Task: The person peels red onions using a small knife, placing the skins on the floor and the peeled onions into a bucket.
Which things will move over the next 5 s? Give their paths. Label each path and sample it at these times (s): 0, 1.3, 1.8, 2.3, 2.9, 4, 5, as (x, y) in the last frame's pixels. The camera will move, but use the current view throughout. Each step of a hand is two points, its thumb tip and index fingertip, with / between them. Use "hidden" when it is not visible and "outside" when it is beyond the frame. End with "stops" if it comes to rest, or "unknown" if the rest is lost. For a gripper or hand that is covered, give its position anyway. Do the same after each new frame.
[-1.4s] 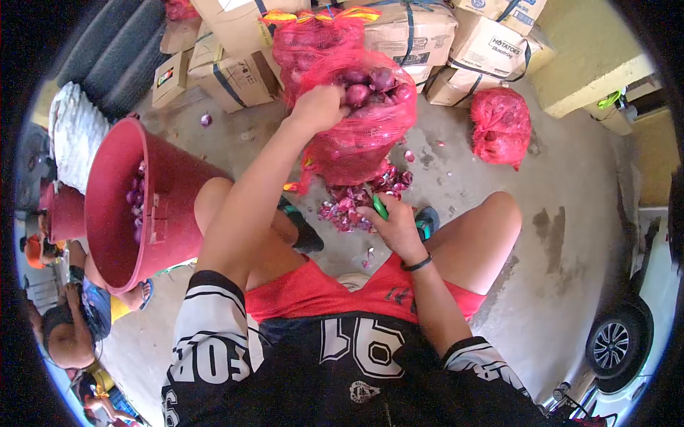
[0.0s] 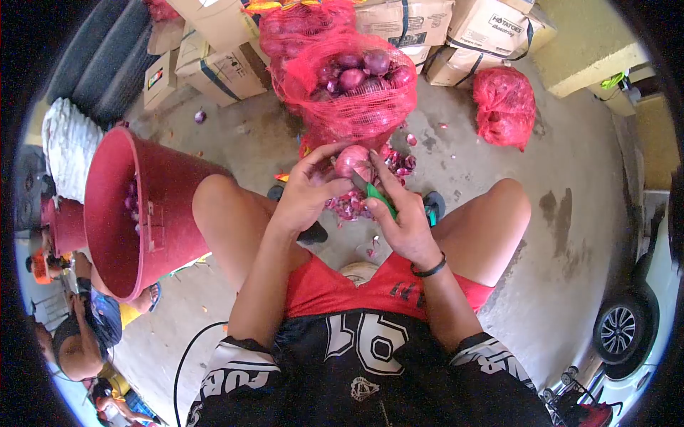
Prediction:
small green-handled knife: (371, 191) (385, 180) (411, 184) (372, 189) (370, 191) (388, 175) (383, 179)
left hand: (351, 186)/(347, 145) (356, 194)/(358, 150) (349, 193)/(354, 154) (353, 185)/(346, 144) (349, 183)/(347, 158) (345, 175)/(333, 136) (356, 183)/(336, 148)
right hand: (368, 202)/(378, 156) (383, 191)/(378, 165) (417, 167)/(406, 146) (368, 203)/(380, 159) (371, 203)/(371, 167) (387, 183)/(393, 157) (384, 180)/(378, 158)

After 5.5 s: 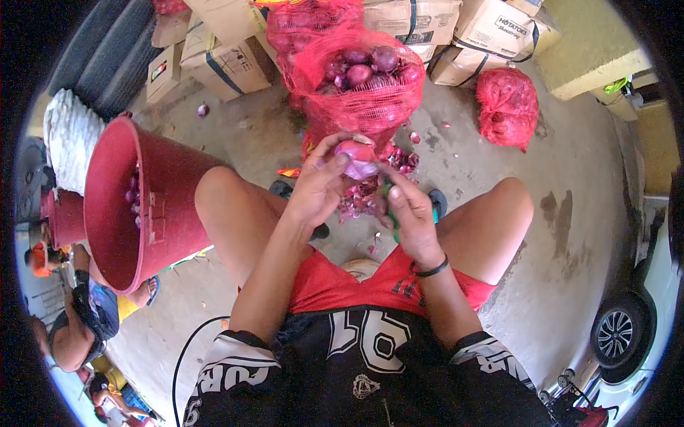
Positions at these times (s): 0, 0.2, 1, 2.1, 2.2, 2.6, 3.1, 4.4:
small green-handled knife: (388, 192) (413, 177) (410, 178) (402, 178) (404, 178) (396, 183) (413, 174) (430, 162)
red onion: (356, 159) (355, 169) (359, 170) (370, 182) (372, 182) (367, 188) (367, 187) (373, 191)
left hand: (341, 156)/(349, 133) (341, 166)/(354, 139) (354, 176)/(354, 147) (372, 194)/(374, 165) (372, 196)/(375, 166) (369, 200)/(371, 173) (369, 206)/(376, 163) (371, 208)/(376, 169)
right hand: (392, 188)/(376, 166) (422, 167)/(408, 145) (386, 186)/(399, 143) (391, 187)/(399, 173) (394, 183)/(400, 171) (388, 190)/(395, 178) (386, 181)/(392, 174) (407, 168)/(414, 168)

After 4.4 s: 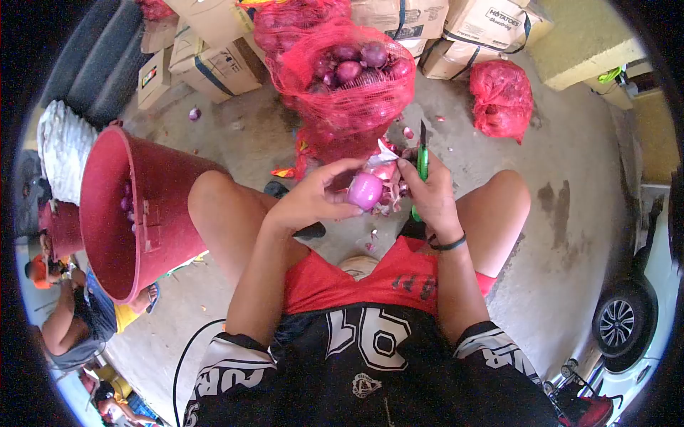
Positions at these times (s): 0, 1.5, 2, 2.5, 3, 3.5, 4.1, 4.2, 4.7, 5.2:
small green-handled knife: (423, 158) (419, 167) (455, 159) (367, 181) (400, 165) (404, 167) (391, 168) (381, 176) (376, 175) (383, 181)
red onion: (366, 190) (361, 179) (350, 166) (343, 151) (346, 154) (351, 166) (343, 152) (337, 151) (347, 163) (349, 165)
left hand: (364, 208)/(368, 168) (354, 193)/(359, 153) (324, 173)/(340, 137) (329, 162)/(329, 129) (325, 162)/(330, 129) (331, 168)/(346, 138) (338, 157)/(332, 130) (337, 158)/(328, 130) (353, 177)/(337, 145) (360, 186)/(339, 144)
right hand: (400, 165)/(407, 165) (394, 167)/(405, 162) (433, 151)/(433, 153) (365, 192)/(372, 149) (402, 169)/(399, 140) (395, 171)/(395, 143) (384, 180)/(394, 153) (377, 189)/(384, 159) (373, 185)/(376, 154) (383, 185)/(380, 154)

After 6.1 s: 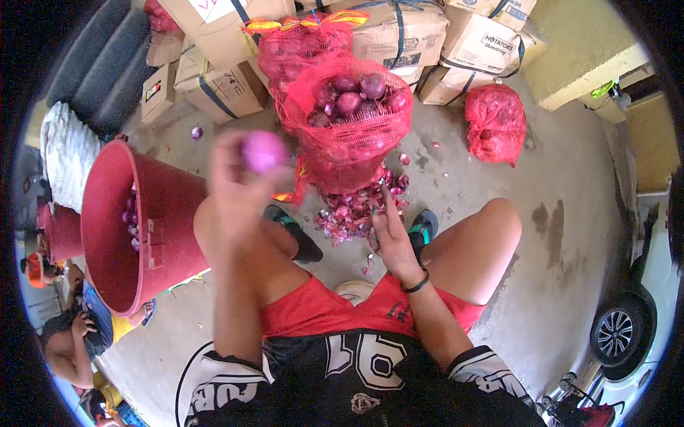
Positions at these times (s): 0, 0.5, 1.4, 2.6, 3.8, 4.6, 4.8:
small green-handled knife: (379, 208) (380, 217) (409, 204) (384, 214) (408, 211) (386, 204) (399, 219)
red onion: (262, 153) (144, 139) hidden (293, 164) stops
red onion: (372, 86) (372, 86) (359, 153) (361, 206) (366, 213) (356, 197) (358, 202)
left hand: (287, 170)/(252, 135) (265, 84)/(252, 66) (362, 177)/(352, 132) (351, 198)/(365, 187) (360, 234)/(366, 190) (361, 212)/(350, 175) (357, 221)/(351, 177)
right hand: (375, 217)/(377, 193) (369, 219)/(375, 199) (404, 213)/(407, 188) (379, 222)/(382, 196) (414, 193)/(403, 185) (382, 215)/(386, 188) (401, 207)/(397, 181)

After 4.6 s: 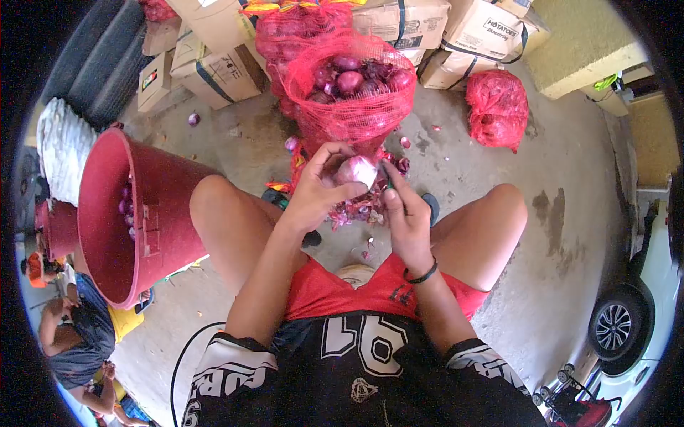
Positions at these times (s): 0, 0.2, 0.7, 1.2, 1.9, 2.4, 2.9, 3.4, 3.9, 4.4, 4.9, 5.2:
small green-handled knife: (388, 181) (402, 198) (380, 194) (392, 199) (373, 197) (399, 185) (369, 193) (403, 193) (430, 181) (377, 188) (389, 190) (388, 196)
left hand: (362, 190)/(350, 152) (358, 199)/(352, 154) (359, 193)/(349, 151) (359, 192)/(353, 151) (364, 191)/(344, 156) (360, 200)/(348, 155) (358, 188)/(337, 149) (346, 185)/(345, 144) (343, 182)/(343, 147) (364, 195)/(353, 150) (367, 201)/(356, 157) (354, 188)/(353, 156)
right hand: (385, 193)/(389, 165) (404, 185)/(400, 159) (375, 203)/(389, 161) (392, 196)/(383, 169) (373, 209)/(386, 166) (397, 192)/(393, 167) (369, 205)/(381, 161) (405, 186)/(399, 159) (434, 172)/(429, 148) (376, 202)/(397, 158) (390, 195)/(406, 160) (387, 209)/(398, 168)

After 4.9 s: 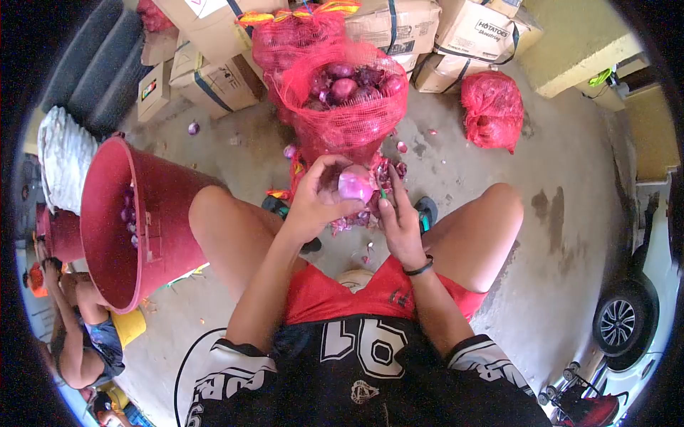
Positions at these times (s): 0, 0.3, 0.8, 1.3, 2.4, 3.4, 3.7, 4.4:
small green-handled knife: (383, 193) (381, 199) (381, 198) (377, 201) (409, 182) (474, 173) (403, 180) (375, 191)
red onion: (356, 184) (349, 180) (352, 183) (352, 186) (363, 192) (343, 176) (339, 171) (342, 181)
left hand: (361, 204)/(349, 161) (348, 191)/(347, 161) (352, 193)/(354, 163) (353, 198)/(352, 163) (367, 208)/(365, 170) (335, 175)/(339, 155) (333, 167)/(337, 154) (330, 167)/(342, 163)
right hand: (384, 198)/(398, 163) (380, 211)/(390, 171) (380, 204)/(379, 179) (377, 208)/(375, 178) (389, 179)/(390, 176) (461, 160)/(455, 163) (394, 185)/(404, 159) (371, 200)/(369, 172)

